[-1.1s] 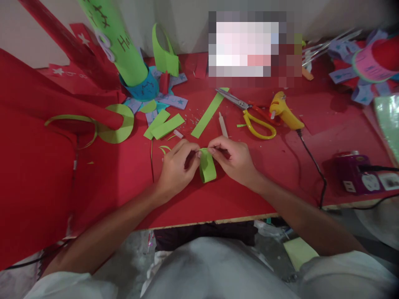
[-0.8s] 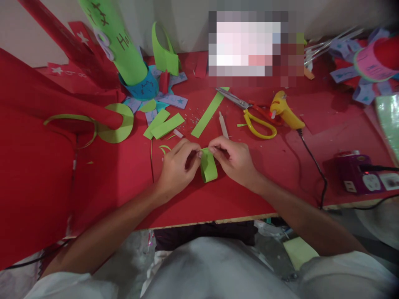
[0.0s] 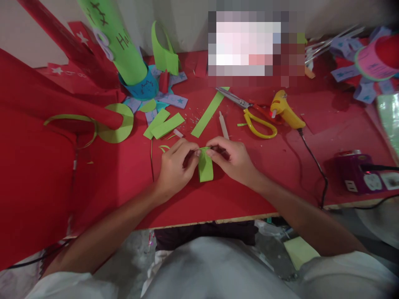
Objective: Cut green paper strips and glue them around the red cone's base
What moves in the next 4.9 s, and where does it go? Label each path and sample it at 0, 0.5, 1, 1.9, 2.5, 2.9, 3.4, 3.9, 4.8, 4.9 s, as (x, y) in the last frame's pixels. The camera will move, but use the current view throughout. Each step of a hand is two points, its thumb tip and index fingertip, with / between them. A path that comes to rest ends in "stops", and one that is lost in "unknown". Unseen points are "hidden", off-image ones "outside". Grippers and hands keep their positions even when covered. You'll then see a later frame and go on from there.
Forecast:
folded green paper strip: (206, 165) (204, 163) (203, 157) (208, 154) (211, 151) (211, 150) (207, 154) stops
right hand: (204, 151)/(207, 154) (198, 157)/(211, 161) (200, 155)/(209, 155) (209, 145)/(213, 149) (214, 143)/(217, 147) (216, 142)/(220, 146) (204, 148)/(212, 151) (206, 147)/(214, 151) (207, 143)/(216, 152) (208, 142)/(217, 152)

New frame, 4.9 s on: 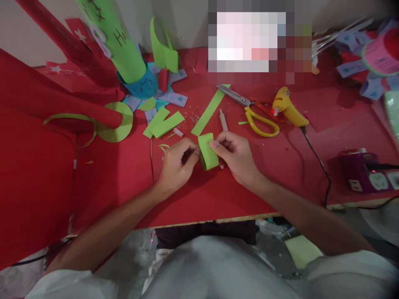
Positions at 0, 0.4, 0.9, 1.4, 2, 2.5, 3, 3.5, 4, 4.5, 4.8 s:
folded green paper strip: (209, 152) (209, 156) (210, 158) (208, 161) (209, 161) (210, 163) (209, 163) (213, 164) (212, 165) stops
left hand: (198, 150)/(196, 157) (198, 153)/(197, 158) (200, 146)/(201, 149) (199, 148)/(198, 154) (200, 149)/(199, 155) (202, 150)/(200, 154) (202, 151)/(201, 155) (203, 152)/(202, 156) (203, 151)/(201, 157) (203, 151)/(201, 157) (202, 149)/(199, 154)
right hand: (208, 141)/(217, 151) (213, 139)/(214, 141) (213, 141)/(213, 146) (208, 146)/(208, 151) (208, 146)/(209, 152) (207, 147)/(209, 152) (205, 150)/(207, 152) (208, 151)/(210, 154) (205, 150)/(208, 151) stops

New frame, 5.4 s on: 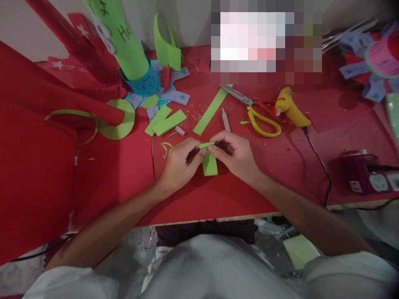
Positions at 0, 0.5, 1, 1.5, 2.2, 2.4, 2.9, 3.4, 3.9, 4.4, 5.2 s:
folded green paper strip: (209, 160) (198, 145) (192, 142) (194, 141) (211, 154) (213, 149) (218, 137) (212, 142) (215, 137) (218, 136) (218, 135)
left hand: (206, 149)/(199, 156) (195, 137)/(185, 149) (185, 132)/(179, 141) (187, 131)/(179, 143) (208, 154)/(198, 163) (211, 158)/(200, 165) (205, 149)/(199, 153) (210, 152)/(206, 160) (209, 145)/(203, 156) (206, 145)/(206, 155) (208, 147)/(203, 147)
right hand: (206, 147)/(211, 149) (201, 157)/(211, 161) (201, 159)/(213, 163) (207, 147)/(206, 147) (206, 146)/(214, 154) (210, 143)/(220, 152) (221, 131)/(223, 145) (213, 140)/(215, 150) (219, 133)/(219, 146) (221, 132)/(220, 145) (224, 130)/(221, 142)

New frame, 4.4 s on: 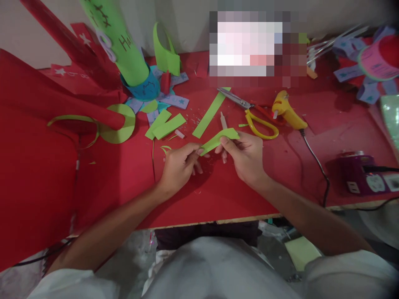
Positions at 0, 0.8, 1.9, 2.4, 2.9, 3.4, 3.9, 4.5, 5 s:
folded green paper strip: (216, 140) (216, 138) (219, 139) (216, 142) (221, 138) (207, 134) (213, 139) (205, 143) (198, 140)
left hand: (205, 148)/(205, 158) (207, 150)/(202, 150) (202, 174)/(207, 169) unknown
right hand: (219, 136)/(219, 149) (222, 134)/(220, 145) (217, 138)/(221, 153) (216, 142)/(218, 156) (217, 140)/(222, 159) (207, 131)/(220, 146) (215, 130)/(223, 145) (208, 135)/(218, 148) (207, 139)/(203, 145)

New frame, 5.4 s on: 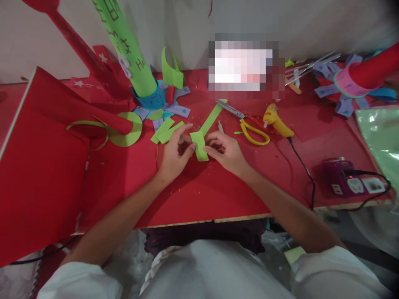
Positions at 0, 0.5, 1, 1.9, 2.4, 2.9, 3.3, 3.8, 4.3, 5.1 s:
folded green paper strip: (199, 145) (178, 134) (163, 127) stops
long green paper strip: (211, 120) (211, 120) (211, 120) (206, 129) (205, 131) (205, 131) (205, 131) (203, 144) (201, 161) (204, 164)
yellow hot glue gun: (276, 121) (276, 121) (276, 121) (276, 121) (271, 117) (271, 117) (255, 112) (235, 117) (233, 122) (230, 125)
left hand: (198, 144)/(192, 126) (175, 125)/(171, 135) (197, 149)/(206, 141) (198, 150)/(204, 142) (196, 149)/(203, 144) (199, 151)/(205, 138) (205, 157)/(208, 144) (207, 159)/(210, 147) (205, 156)/(210, 147) (209, 161)/(209, 150)
right hand: (202, 147)/(206, 144) (209, 142)/(207, 147) (228, 129)/(223, 129) (277, 109)/(271, 106) (282, 119)/(278, 117) (273, 130)/(276, 116) (255, 124)/(258, 110) (238, 124)/(235, 118) (224, 130)/(235, 121) (233, 133)/(234, 122)

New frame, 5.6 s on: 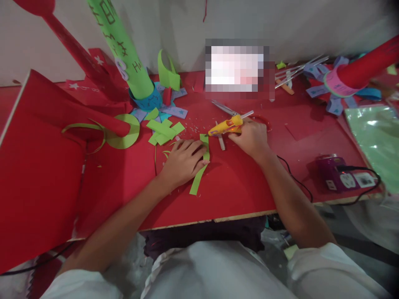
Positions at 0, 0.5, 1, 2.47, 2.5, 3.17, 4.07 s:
long green paper strip: (203, 164) (203, 164) (206, 165) (206, 165) (206, 165) (206, 167) (204, 151)
yellow hot glue gun: (229, 125) (226, 126) (236, 124) (271, 114) (272, 113) (272, 117) (272, 117)
left hand: (207, 161)/(206, 150) (208, 160)/(207, 150) (196, 155)/(205, 149) (198, 155)/(204, 150) (198, 155)/(204, 150) (208, 170)/(211, 161) (202, 158)/(208, 154)

